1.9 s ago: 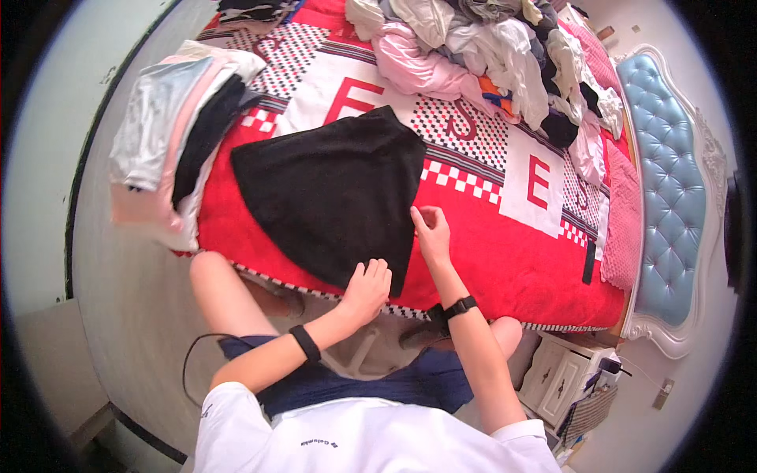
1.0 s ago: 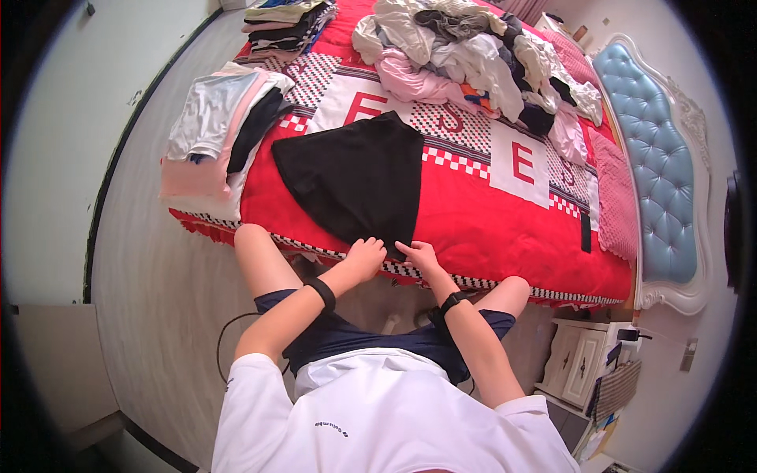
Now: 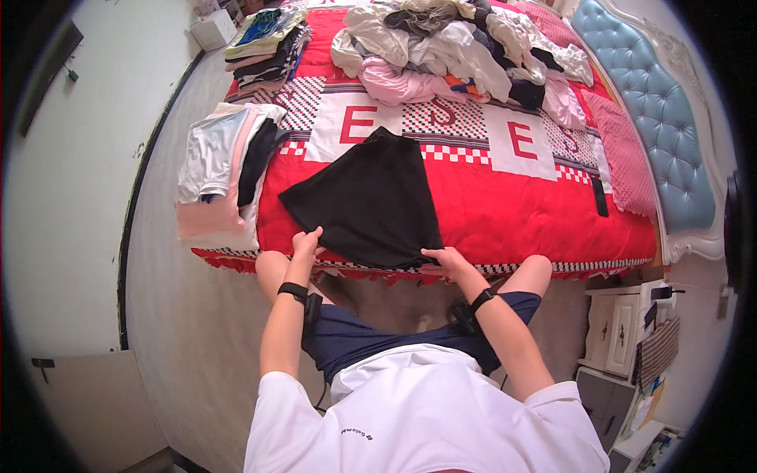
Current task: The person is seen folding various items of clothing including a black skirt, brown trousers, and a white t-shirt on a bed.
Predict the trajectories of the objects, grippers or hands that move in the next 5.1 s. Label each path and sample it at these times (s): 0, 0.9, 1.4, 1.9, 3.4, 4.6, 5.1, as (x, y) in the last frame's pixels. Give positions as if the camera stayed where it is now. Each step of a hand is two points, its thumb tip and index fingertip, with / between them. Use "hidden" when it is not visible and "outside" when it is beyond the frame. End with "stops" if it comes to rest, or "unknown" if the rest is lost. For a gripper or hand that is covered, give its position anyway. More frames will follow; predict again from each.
black skirt: (371, 202) (378, 218) (374, 222) (365, 232) (366, 231) (380, 181) (393, 156)
left hand: (319, 227)/(317, 228) (359, 158)/(364, 169) (346, 150)/(363, 170) (370, 188)/(344, 192) (349, 174)/(347, 185) (333, 126)/(335, 129) (341, 164)/(346, 171)
right hand: (423, 251)/(422, 253) (402, 165)/(416, 169) (416, 197)/(403, 188) (390, 226)/(392, 204) (403, 193)/(406, 210) (426, 150)/(421, 156) (435, 181)/(427, 183)

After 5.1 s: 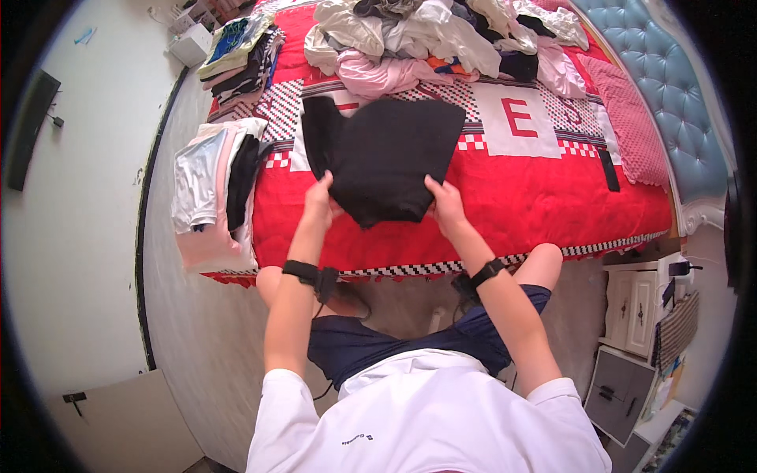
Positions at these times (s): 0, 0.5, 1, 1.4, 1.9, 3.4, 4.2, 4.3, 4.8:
black skirt: (383, 156) (389, 191) (395, 198) (392, 198) (389, 200) (383, 189) stops
left hand: (331, 171)/(338, 176) (377, 242)/(375, 249) (334, 189)/(316, 199) (310, 184)/(307, 191) (323, 190)/(319, 202) (349, 222)/(351, 229) (386, 253)/(383, 255) (382, 255)/(379, 256) unknown
right hand: (430, 178)/(422, 180) (419, 238)/(420, 241) (423, 246)/(427, 249) (424, 246)/(431, 254) (420, 245)/(427, 253) (419, 236)/(420, 237) stops

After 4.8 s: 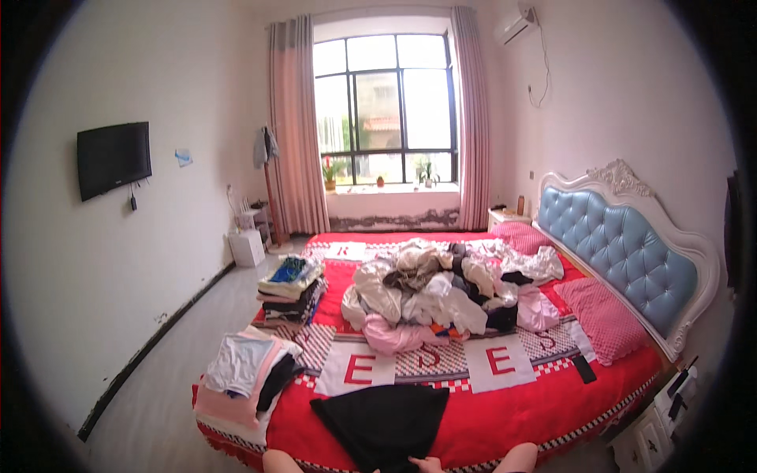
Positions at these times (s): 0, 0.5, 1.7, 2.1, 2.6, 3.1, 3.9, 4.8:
black skirt: (383, 421) (381, 406) (386, 424) stops
right hand: (411, 457)/(412, 460) (409, 454)/(410, 460) (422, 465)/(423, 455) outside/(401, 462) stops

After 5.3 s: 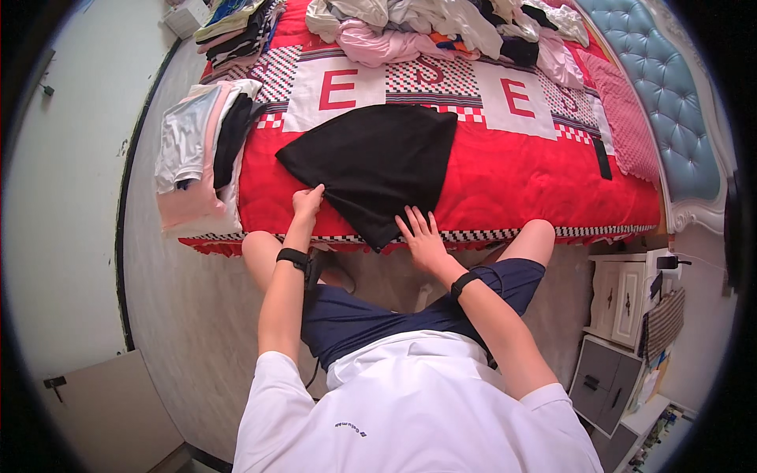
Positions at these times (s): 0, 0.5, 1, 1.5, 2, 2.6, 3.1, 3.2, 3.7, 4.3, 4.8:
left hand: (324, 186)/(322, 192) (351, 204)/(340, 208) (346, 207)/(345, 214) (335, 187)/(321, 196) (326, 186)/(318, 191) (328, 179)/(327, 185) (322, 180)/(320, 190) (320, 175)/(322, 187) (321, 169)/(310, 173) (313, 173)/(282, 156) (327, 166)/(299, 149)

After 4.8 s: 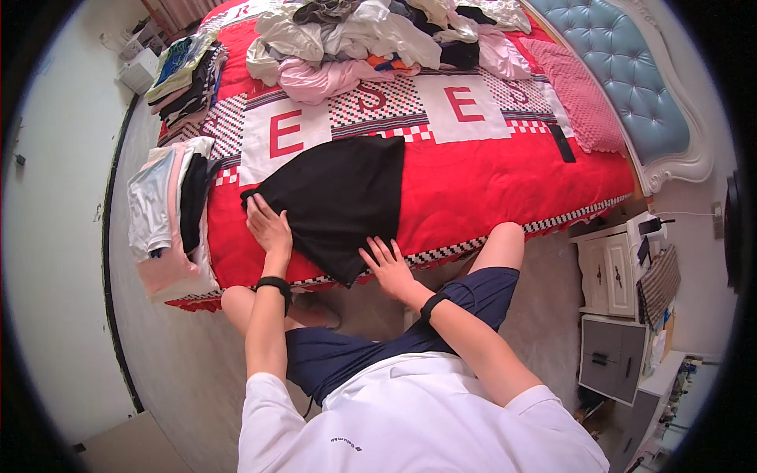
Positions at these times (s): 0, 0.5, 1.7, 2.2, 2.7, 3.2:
left hand: (285, 213)/(256, 201) (304, 212)/(272, 201) (351, 271)/(352, 246) (344, 267)/(347, 253) (343, 270)/(346, 263) (345, 273)/(348, 265)
right hand: (381, 276)/(362, 249) (380, 281)/(363, 248) (379, 265)/(362, 248) (390, 270)/(364, 247) (387, 259)/(367, 245) (381, 262)/(367, 250)

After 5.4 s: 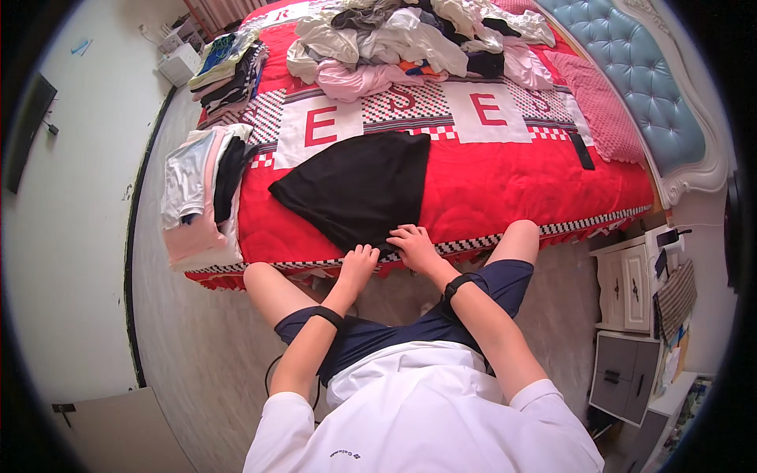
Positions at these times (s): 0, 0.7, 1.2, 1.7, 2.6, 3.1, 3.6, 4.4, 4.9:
black skirt: (361, 188) (361, 189) (360, 190) (362, 212) (358, 207) (354, 199) (351, 197) (358, 201) (350, 201)
left hand: (370, 263)/(372, 254) (369, 264)/(372, 254) (361, 263)/(361, 237) (364, 289)/(361, 272) (351, 237)/(339, 242) (330, 197)/(324, 209) (349, 198)/(339, 188) (389, 199)/(376, 175) (384, 198)/(373, 178)
right hand: (401, 252)/(389, 241) (402, 252)/(389, 240) (403, 246)/(389, 233) (414, 264)/(402, 256) (392, 208)/(397, 204) (380, 169)/(383, 166) (364, 199)/(357, 189) (421, 187)/(446, 190) (407, 195)/(419, 199)

